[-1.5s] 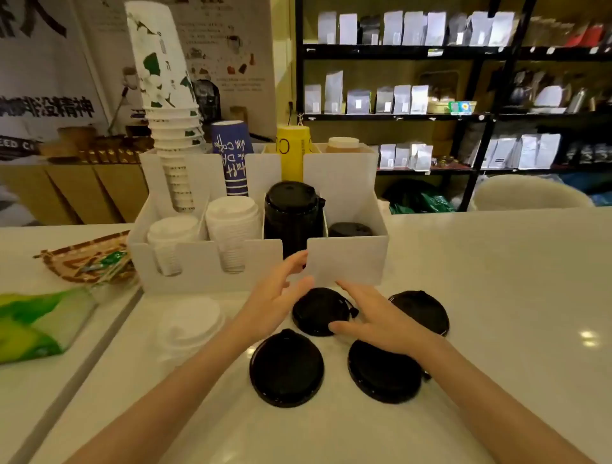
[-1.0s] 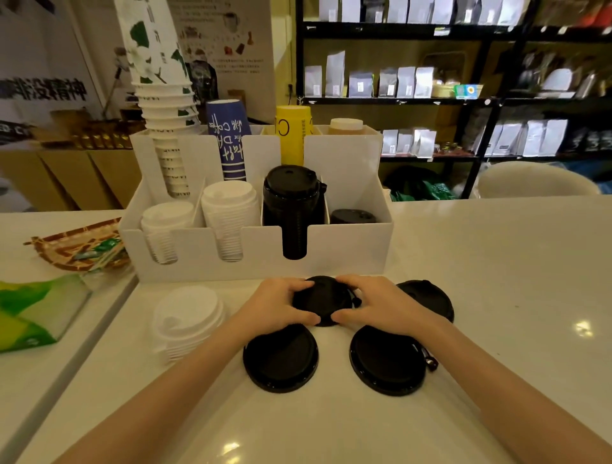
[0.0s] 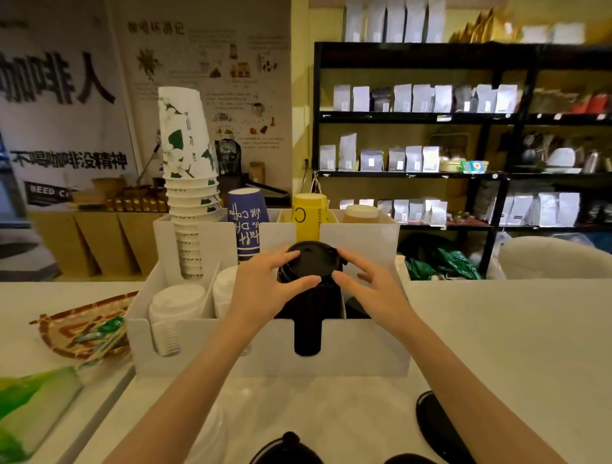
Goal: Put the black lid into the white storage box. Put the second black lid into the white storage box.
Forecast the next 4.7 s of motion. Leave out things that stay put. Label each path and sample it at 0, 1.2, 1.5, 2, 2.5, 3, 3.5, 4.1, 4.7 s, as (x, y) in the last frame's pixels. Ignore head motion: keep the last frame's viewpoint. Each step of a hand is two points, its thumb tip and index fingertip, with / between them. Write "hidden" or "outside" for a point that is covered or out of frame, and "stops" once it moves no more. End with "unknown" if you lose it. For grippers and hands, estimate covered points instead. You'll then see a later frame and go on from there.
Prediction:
black cup lid: (443, 428) (443, 428) (443, 428) (443, 428) (470, 428) (418, 324) (331, 252) (309, 258) (308, 261)
left hand: (321, 276)/(300, 244) (312, 284)/(308, 259) (315, 284)/(306, 259) (472, 403)/(459, 344) outside/(461, 402) (414, 347)/(412, 308) (314, 265)/(309, 234) (319, 276)/(295, 233) (312, 282)/(303, 240)
right hand: (334, 270)/(333, 243) (336, 289)/(339, 258) (404, 329)/(407, 291) (474, 436)/(473, 396) (476, 414)/(470, 390) (445, 290)/(424, 298) (365, 252)/(348, 235) (327, 286)/(332, 255) (317, 300)/(327, 265)

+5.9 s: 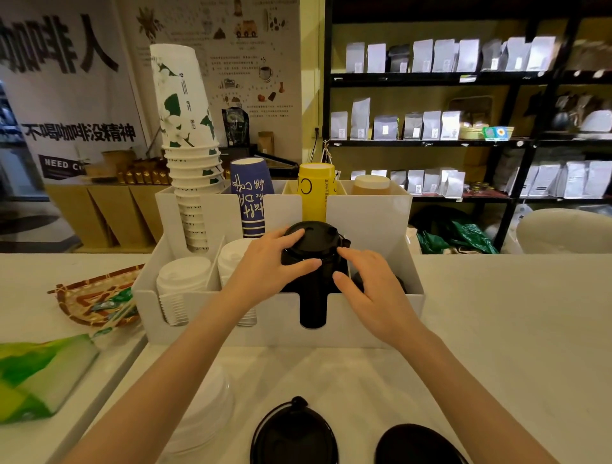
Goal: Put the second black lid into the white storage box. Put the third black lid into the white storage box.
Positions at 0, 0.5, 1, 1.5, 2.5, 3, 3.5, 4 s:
black cup lid: (312, 239) (312, 240) (312, 239) (312, 241) (305, 251) (305, 251) hidden hidden
black cup lid: (294, 436) (294, 436) (294, 436) (294, 436) (299, 444) (311, 383) (317, 247) (311, 234)
left hand: (320, 258)/(305, 221) (321, 257)/(310, 224) (321, 257)/(313, 226) (318, 261)/(312, 232) outside/(281, 412) (323, 446)/(295, 362) (316, 275)/(290, 213) (314, 247)/(299, 213)
right hand: (335, 269)/(336, 241) (332, 273)/(336, 240) (330, 276)/(335, 241) (327, 283)/(336, 242) outside/(296, 406) (289, 425)/(310, 350) (358, 245)/(340, 224) (349, 246)/(338, 229)

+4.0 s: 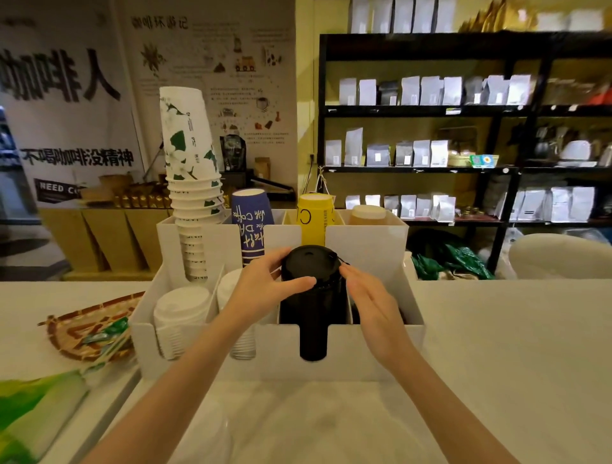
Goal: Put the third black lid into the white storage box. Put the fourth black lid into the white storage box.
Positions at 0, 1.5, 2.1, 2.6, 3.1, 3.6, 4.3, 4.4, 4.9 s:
black cup lid: outside outside outside outside (366, 335) (321, 259) (311, 267) stops
left hand: (314, 278)/(299, 244) (324, 285)/(283, 249) outside/(405, 384) outside (387, 385)/(361, 309) (341, 287)/(310, 235) (319, 285)/(301, 241) (319, 287)/(303, 243) (314, 288)/(287, 245)
right hand: (349, 278)/(338, 260) (368, 339)/(372, 290) outside/(435, 455) outside/(427, 459) (393, 308)/(377, 328) (360, 242)/(342, 241) (357, 247)/(334, 247) (356, 249)/(337, 249) (339, 258)/(338, 241)

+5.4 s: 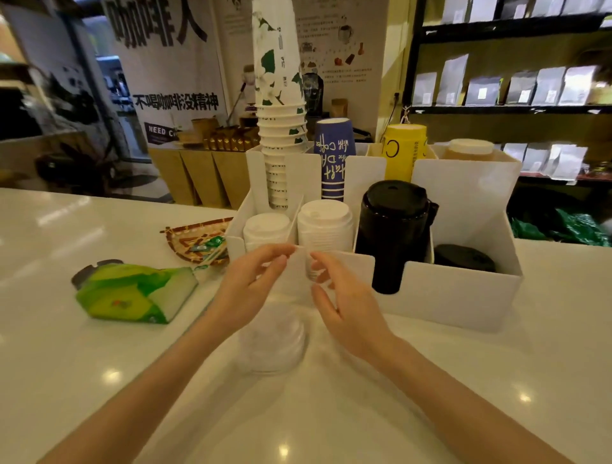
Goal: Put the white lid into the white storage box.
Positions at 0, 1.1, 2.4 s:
stack of white lids: (273, 338) (258, 267) (263, 219)
left hand: (286, 254)/(301, 241) (267, 293)/(255, 234) (268, 242)/(256, 201)
right hand: (308, 284)/(306, 249) (278, 254)/(277, 238) (276, 204)/(276, 203)

